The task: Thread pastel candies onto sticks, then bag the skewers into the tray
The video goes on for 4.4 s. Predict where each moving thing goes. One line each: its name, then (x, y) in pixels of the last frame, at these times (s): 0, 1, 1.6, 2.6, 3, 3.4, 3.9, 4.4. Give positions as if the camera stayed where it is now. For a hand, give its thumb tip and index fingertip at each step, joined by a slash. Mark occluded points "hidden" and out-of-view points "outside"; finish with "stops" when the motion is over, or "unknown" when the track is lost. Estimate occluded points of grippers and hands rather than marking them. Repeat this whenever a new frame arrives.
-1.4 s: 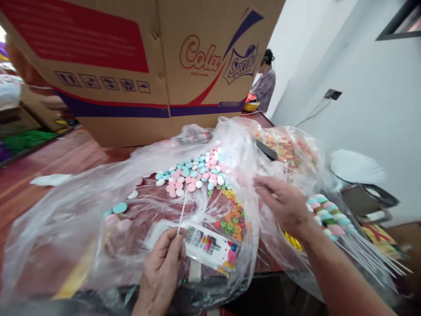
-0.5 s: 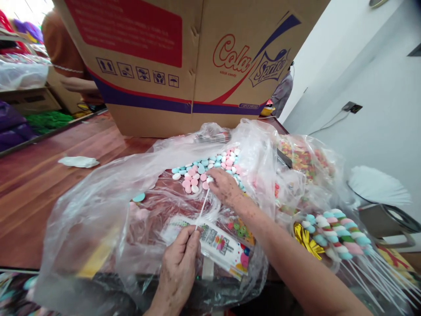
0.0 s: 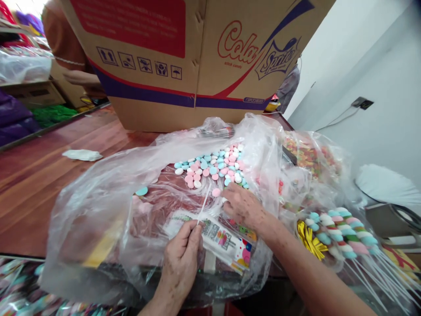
white candy skewer stick: (203, 205) (205, 205) (214, 208) (212, 210) (209, 211) (206, 204) stops
pink marshmallow candy: (216, 192) hidden (229, 188) (221, 191) (216, 194) (198, 219) (202, 216) (202, 216)
white marshmallow candy: hidden hidden (229, 182) (222, 186) (218, 190) (200, 215) (203, 209) (203, 209)
left hand: (200, 227)/(204, 235) (203, 226)/(205, 232) (207, 228)/(211, 224) (205, 227)/(210, 225) (205, 227)/(208, 228) (204, 227)/(204, 236) (203, 225)/(204, 232) (203, 227)/(202, 237)
right hand: (227, 200)/(222, 202) (217, 197)/(210, 197) (229, 186)/(225, 178) (223, 192)/(217, 181) (221, 195)/(212, 184) (207, 216)/(197, 203) (254, 211)/(248, 213) (244, 201)/(240, 202)

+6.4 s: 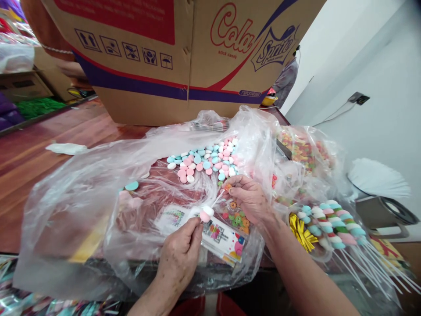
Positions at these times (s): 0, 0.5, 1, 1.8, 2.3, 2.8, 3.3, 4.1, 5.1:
white candy skewer stick: (213, 205) (214, 206) (213, 205) (214, 206) (213, 206) (209, 206) (206, 204) (208, 203) (202, 202)
pink marshmallow candy: (205, 216) (206, 217) (205, 216) (205, 216) (205, 216) (202, 216) (199, 215) (200, 215) (196, 214)
white marshmallow candy: (209, 211) (210, 211) (209, 210) (208, 210) (209, 210) (205, 210) (203, 208) (203, 208) (198, 207)
orange gummy ring: (228, 187) (226, 187) (224, 190) (222, 193) (214, 205) (210, 204) (207, 203) (208, 202) (203, 201)
right hand: (228, 190)/(228, 185) (227, 190)/(227, 187) (226, 193)/(223, 189) (228, 191)/(223, 188) (227, 195)/(221, 191) (222, 202)/(211, 191) (231, 176)/(224, 175) (213, 176)/(205, 176) (213, 179)/(207, 177)

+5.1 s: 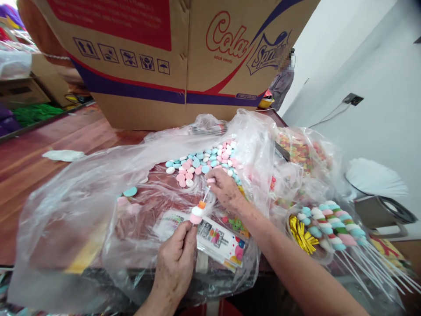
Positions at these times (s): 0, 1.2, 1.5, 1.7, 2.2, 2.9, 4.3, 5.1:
blue marshmallow candy: hidden hidden (217, 185) (218, 187) (216, 187) (208, 194) (203, 200) (204, 202)
pink marshmallow candy: (211, 181) (218, 179) (220, 179) (220, 180) (218, 182) (210, 189) (205, 195) (206, 195)
right hand: (212, 183)/(207, 181) (213, 189)/(209, 188) (219, 182)/(221, 181) (220, 184)/(221, 181) (218, 185)/(218, 181) (213, 194)/(206, 188) (245, 201)/(242, 201) (243, 209)/(238, 211)

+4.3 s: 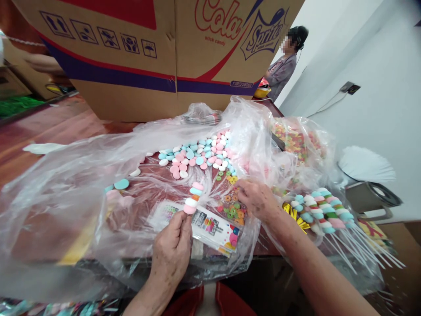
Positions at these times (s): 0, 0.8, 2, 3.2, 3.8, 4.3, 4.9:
white candy skewer stick: (195, 197) (196, 199) (209, 205) (193, 202) (195, 204) (186, 201) (184, 200)
pink marshmallow candy: (189, 209) (190, 209) (201, 215) (188, 213) (189, 216) (182, 213) (181, 212)
white marshmallow candy: (191, 202) (192, 202) (205, 209) (190, 207) (192, 209) (183, 206) (182, 205)
orange gummy ring: (195, 197) (196, 198) (209, 205) (193, 202) (195, 204) (187, 201) (185, 200)
blue marshmallow candy: (196, 191) (197, 193) (212, 200) (194, 197) (197, 200) (186, 196) (185, 194)
pink marshmallow candy: (198, 186) (199, 186) (215, 195) (195, 191) (198, 194) (188, 190) (186, 188)
orange gummy ring: hidden hidden (224, 184) (199, 188) (203, 188) (192, 184) (190, 182)
left hand: (189, 219)/(193, 218) (191, 220)/(194, 218) (196, 224)/(202, 221) (187, 221)/(193, 223) (187, 223)/(194, 221) (182, 220)/(188, 225) (182, 219)/(186, 230)
right hand: (239, 191)/(236, 191) (237, 199)/(232, 201) (224, 187)/(224, 184) (211, 170)/(203, 163) (208, 178)/(202, 178) (206, 177)/(201, 177) (204, 180)/(198, 180)

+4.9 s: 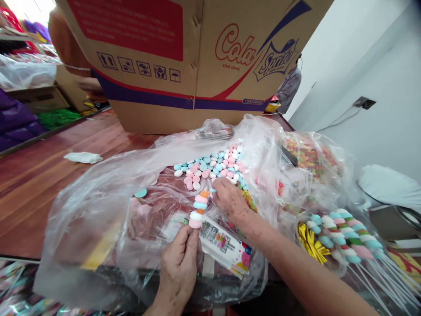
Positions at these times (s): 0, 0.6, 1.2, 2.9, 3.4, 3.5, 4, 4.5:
white candy skewer stick: (199, 212) (201, 212) (209, 212) (289, 205) (356, 212) (358, 214) hidden hidden
pink marshmallow candy: (195, 223) (197, 223) (203, 224) (288, 223) hidden hidden hidden hidden
white marshmallow candy: (197, 216) (198, 217) (206, 218) (288, 215) hidden hidden hidden hidden
orange gummy ring: (200, 212) (202, 212) (209, 212) hidden hidden hidden hidden hidden
blue marshmallow candy: (200, 205) (202, 206) (210, 207) (287, 205) hidden hidden hidden hidden
pink marshmallow candy: (201, 199) (203, 200) (212, 202) (287, 197) hidden hidden hidden hidden
orange gummy ring: (205, 194) (207, 195) (216, 197) hidden hidden hidden hidden hidden
left hand: (197, 231)/(200, 243) (198, 232)/(202, 234) (203, 234)/(208, 231) unknown
right hand: (218, 192)/(212, 192) (217, 196)/(213, 196) (222, 187)/(228, 184) (290, 195)/(283, 176) (372, 212)/(361, 205) (359, 213)/(354, 215) (391, 211)/(381, 199) (313, 259)/(300, 244)

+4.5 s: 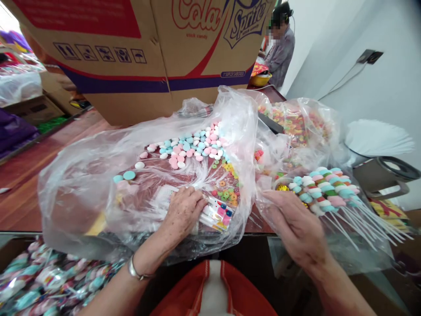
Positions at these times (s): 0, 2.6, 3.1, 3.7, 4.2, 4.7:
printed clear candy bag: (205, 211) (233, 211) (227, 206) (216, 205) (213, 206) (213, 213)
pastel candy skewer with green rings: hidden hidden hidden (279, 196) (266, 207) (257, 213)
left hand: (204, 200)/(202, 207) (236, 211)/(236, 215) (231, 204)/(227, 212) (222, 198)/(212, 213) (222, 199)/(211, 213) (227, 206)/(214, 215)
right hand: (273, 209)/(261, 198) (322, 202)/(312, 193) (381, 209)/(368, 206) (329, 217)/(311, 207) (315, 220)/(298, 212) (302, 216)/(289, 217)

